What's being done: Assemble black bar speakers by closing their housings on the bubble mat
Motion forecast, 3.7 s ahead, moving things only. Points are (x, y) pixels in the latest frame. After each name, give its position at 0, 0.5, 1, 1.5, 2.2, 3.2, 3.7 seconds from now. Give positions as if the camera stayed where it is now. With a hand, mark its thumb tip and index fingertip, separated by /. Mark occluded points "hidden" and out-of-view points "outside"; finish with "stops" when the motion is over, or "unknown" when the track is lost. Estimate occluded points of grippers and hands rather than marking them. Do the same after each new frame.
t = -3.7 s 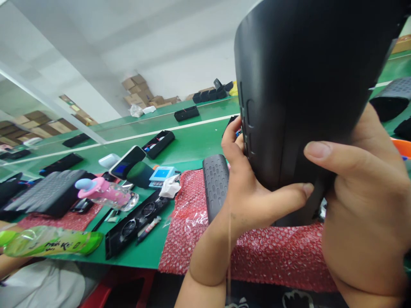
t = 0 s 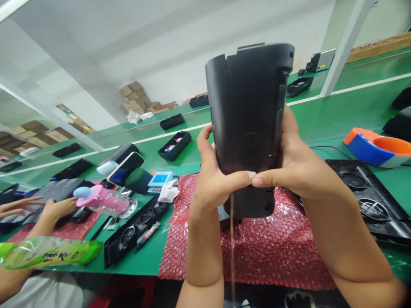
closed black bar speaker: (248, 131) (249, 129) (249, 130) (246, 130) (247, 134) (273, 127) (266, 129)
left hand: (264, 175)/(218, 123) (266, 170)/(220, 121) (265, 171)/(219, 124) (266, 170)/(216, 124) (264, 167)/(213, 125) (280, 188)/(221, 126) (200, 163)/(188, 138)
right hand: (249, 181)/(267, 89) (249, 180)/(261, 91) (249, 179)/(264, 90) (251, 178)/(256, 94) (253, 152)/(256, 99) (291, 127)/(264, 111) (293, 101)/(255, 109)

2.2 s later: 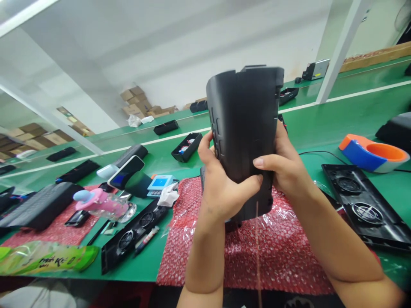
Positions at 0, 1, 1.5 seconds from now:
closed black bar speaker: (246, 141) (270, 135) (264, 136)
left hand: (262, 172)/(215, 132) (277, 192)/(223, 135) (202, 168)/(190, 144)
right hand: (251, 159)/(254, 110) (286, 136)/(261, 120) (288, 111)/(254, 117)

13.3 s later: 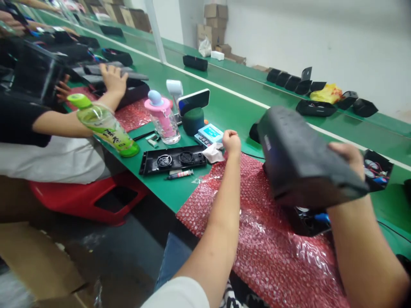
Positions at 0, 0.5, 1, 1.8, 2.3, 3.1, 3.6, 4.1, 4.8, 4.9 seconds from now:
closed black bar speaker: hidden (308, 127) (317, 141) stops
open speaker housing with drivers: (310, 221) (310, 221) (310, 221) (305, 192) (233, 189) (222, 186) stops
open speaker housing with drivers: (377, 169) (377, 169) (377, 169) (408, 176) (367, 242) (281, 228) (279, 239) (282, 242) stops
left hand: (236, 138)/(236, 133) (248, 147)/(251, 143) (249, 137)/(248, 140) (320, 237)/(311, 228) (199, 204)/(200, 209) (240, 195)/(230, 191) (238, 192)/(228, 188) (241, 194)/(226, 191) (238, 191)/(226, 187) (239, 192)/(227, 186)

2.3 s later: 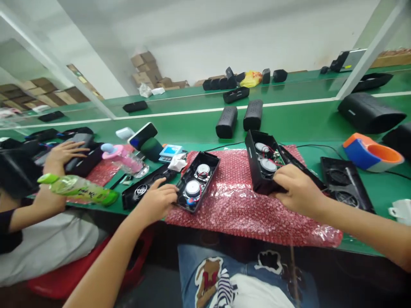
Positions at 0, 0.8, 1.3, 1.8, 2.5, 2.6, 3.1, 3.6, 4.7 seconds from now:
open speaker housing with drivers: (196, 181) (185, 182) stops
open speaker housing with drivers: (265, 161) (231, 185) (231, 192) stops
left hand: (172, 203)/(175, 206) (200, 181)/(196, 183) (200, 180)/(195, 182) (204, 181)/(196, 185) (202, 180)/(194, 183) (202, 180)/(194, 182) (203, 182)/(198, 180) (204, 185)/(198, 180) (234, 217)/(229, 207)
right hand: (273, 187)/(278, 190) (246, 206)/(241, 191) (233, 220)/(240, 207) (233, 219)/(243, 209) (231, 220)/(243, 210) (232, 219)/(241, 209) (231, 221)/(240, 211) (230, 219)/(239, 208) (235, 209)/(243, 206)

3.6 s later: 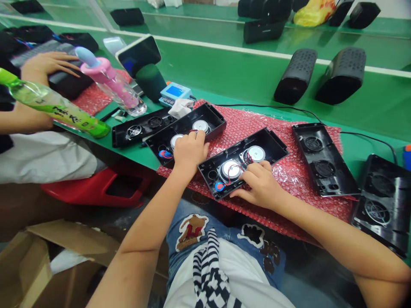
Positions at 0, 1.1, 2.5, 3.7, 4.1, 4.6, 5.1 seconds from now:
open speaker housing with drivers: (243, 163) (241, 162) (243, 162) (235, 166) stops
black speaker cover panel: (322, 159) (322, 159) (322, 159) (322, 159) (322, 159) (322, 158) (293, 156)
left hand: (206, 144)/(200, 137) (233, 190)/(231, 179) (187, 167)/(178, 152) (180, 160)/(160, 144) (177, 159)/(160, 145) (189, 169)/(164, 149) (225, 194)/(209, 171)
right hand: (229, 192)/(242, 182) (237, 182)/(247, 181) (233, 182)/(250, 182) (188, 152)/(193, 148) (184, 153)/(189, 147) (312, 133)/(320, 133) (295, 153)/(299, 141)

